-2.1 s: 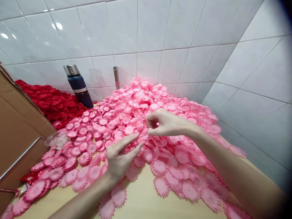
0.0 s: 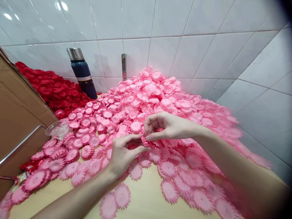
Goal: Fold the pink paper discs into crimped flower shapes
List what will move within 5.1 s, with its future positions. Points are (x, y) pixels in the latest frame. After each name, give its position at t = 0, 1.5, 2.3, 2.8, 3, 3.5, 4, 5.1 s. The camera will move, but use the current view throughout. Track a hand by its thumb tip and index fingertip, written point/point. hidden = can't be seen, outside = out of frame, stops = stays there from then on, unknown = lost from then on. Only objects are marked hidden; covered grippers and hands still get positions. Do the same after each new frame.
left hand: (150, 149)/(146, 139) (145, 145)/(141, 134) (147, 146)/(144, 135) (143, 148)/(139, 143) (147, 149)/(142, 135) (146, 147)/(143, 138) (147, 147)/(144, 139) (145, 145)/(141, 136)
right hand: (148, 142)/(148, 137) (153, 134)/(150, 137) (145, 140)/(145, 132) (151, 124)/(153, 123) (155, 120)/(157, 113) (147, 141)/(145, 134) (147, 139)/(144, 135) (153, 138)/(146, 139)

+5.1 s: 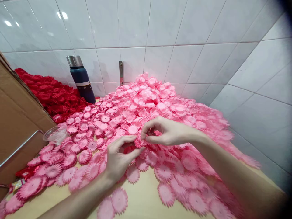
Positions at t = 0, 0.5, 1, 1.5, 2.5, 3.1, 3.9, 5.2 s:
left hand: (142, 148)/(138, 140) (142, 148)/(139, 140) (142, 148)/(139, 140) (142, 148)/(138, 139) (143, 148)/(137, 139) (143, 150)/(142, 140) (144, 152)/(144, 139) (145, 150)/(141, 149)
right hand: (149, 141)/(143, 143) (146, 145)/(141, 142) (147, 145)/(141, 138) (149, 140)/(145, 137) (145, 140)/(145, 134) (147, 140)/(143, 138) (144, 149)/(151, 138) (150, 138)/(150, 137)

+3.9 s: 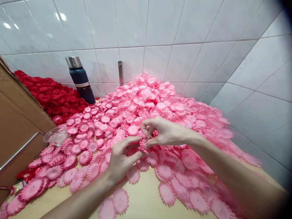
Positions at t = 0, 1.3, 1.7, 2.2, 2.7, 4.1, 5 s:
small stack of pink paper discs: (143, 145) (142, 142) (141, 146) (140, 145) (141, 141) (139, 141) (137, 139)
left hand: (144, 152)/(144, 139) (145, 150)/(142, 149) (144, 151)/(140, 141) (143, 150)/(140, 140) (143, 153)/(142, 147) (140, 148)/(138, 144) (138, 145)/(135, 138)
right hand: (145, 149)/(151, 138) (150, 137)/(150, 137) (156, 120)/(157, 116) (148, 147)/(144, 147) (151, 136)/(150, 135) (148, 142)/(152, 140) (140, 140)/(140, 136)

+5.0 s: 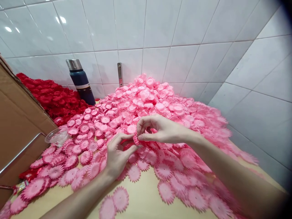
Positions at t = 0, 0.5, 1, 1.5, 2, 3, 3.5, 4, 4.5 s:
small stack of pink paper discs: (136, 139) (137, 139) (137, 139) (137, 138) (137, 141) (133, 132) (138, 141) (139, 143) (139, 143)
left hand: (138, 145)/(134, 137) (139, 145)/(135, 139) (139, 146)/(136, 136) (139, 145)/(133, 138) (138, 147)/(137, 139) (135, 137)/(126, 129) (143, 147)/(138, 138) (144, 148)/(139, 138) (145, 150)/(139, 139)
right hand: (140, 139)/(139, 136) (141, 139)/(139, 136) (142, 139)/(140, 136) (148, 134)/(140, 138) (141, 139)/(146, 143) (145, 134)/(155, 132) (142, 141)/(151, 135) stops

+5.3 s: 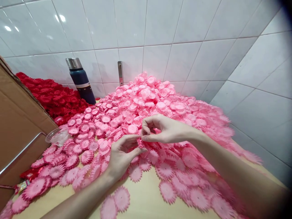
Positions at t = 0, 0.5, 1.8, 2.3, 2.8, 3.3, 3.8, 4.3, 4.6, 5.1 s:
small stack of pink paper discs: (141, 143) (141, 143) (137, 139) (137, 140) (137, 140) (137, 138) (138, 141) stops
left hand: (144, 149)/(142, 137) (145, 148)/(142, 137) (142, 145)/(135, 136) (142, 145)/(136, 136) (143, 146)/(136, 137) (139, 144)/(133, 137) (143, 145)/(139, 140) (139, 141)/(131, 135) (138, 141)/(133, 136) (143, 145)/(137, 134)
right hand: (144, 140)/(152, 134) (144, 141)/(152, 134) (144, 136)/(141, 134) (140, 140)/(141, 136) (140, 140)/(141, 136) (145, 135)/(144, 131) (143, 139)/(142, 133) (146, 137)/(143, 136) (150, 130)/(145, 134) (139, 137)/(140, 136)

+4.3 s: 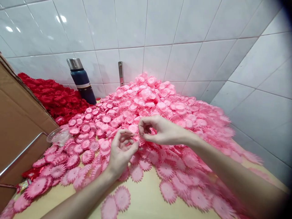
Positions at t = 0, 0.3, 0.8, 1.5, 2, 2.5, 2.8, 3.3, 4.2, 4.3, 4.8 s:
small stack of pink paper discs: (138, 139) (138, 141) (139, 140) (139, 139) (138, 139) (139, 136) (138, 139) (136, 133) (138, 141) (138, 141) (140, 137)
left hand: (139, 141)/(132, 135) (139, 141)/(133, 136) (144, 145)/(137, 134) (144, 149)/(137, 132) (139, 145)/(137, 132) (142, 146)/(135, 129) (139, 144)/(138, 133) (124, 129)/(124, 130) (143, 146)/(140, 132) (143, 146)/(140, 132) (140, 143)/(137, 132)
right hand: (146, 137)/(144, 137) (150, 130)/(146, 134) (139, 137)/(140, 136) (145, 138)/(145, 140) (145, 136)/(148, 137) (144, 137)/(144, 138) (142, 137)/(144, 139) (140, 137)/(150, 132) (140, 140)/(140, 136) (142, 139)/(142, 135) (145, 135)/(143, 130)

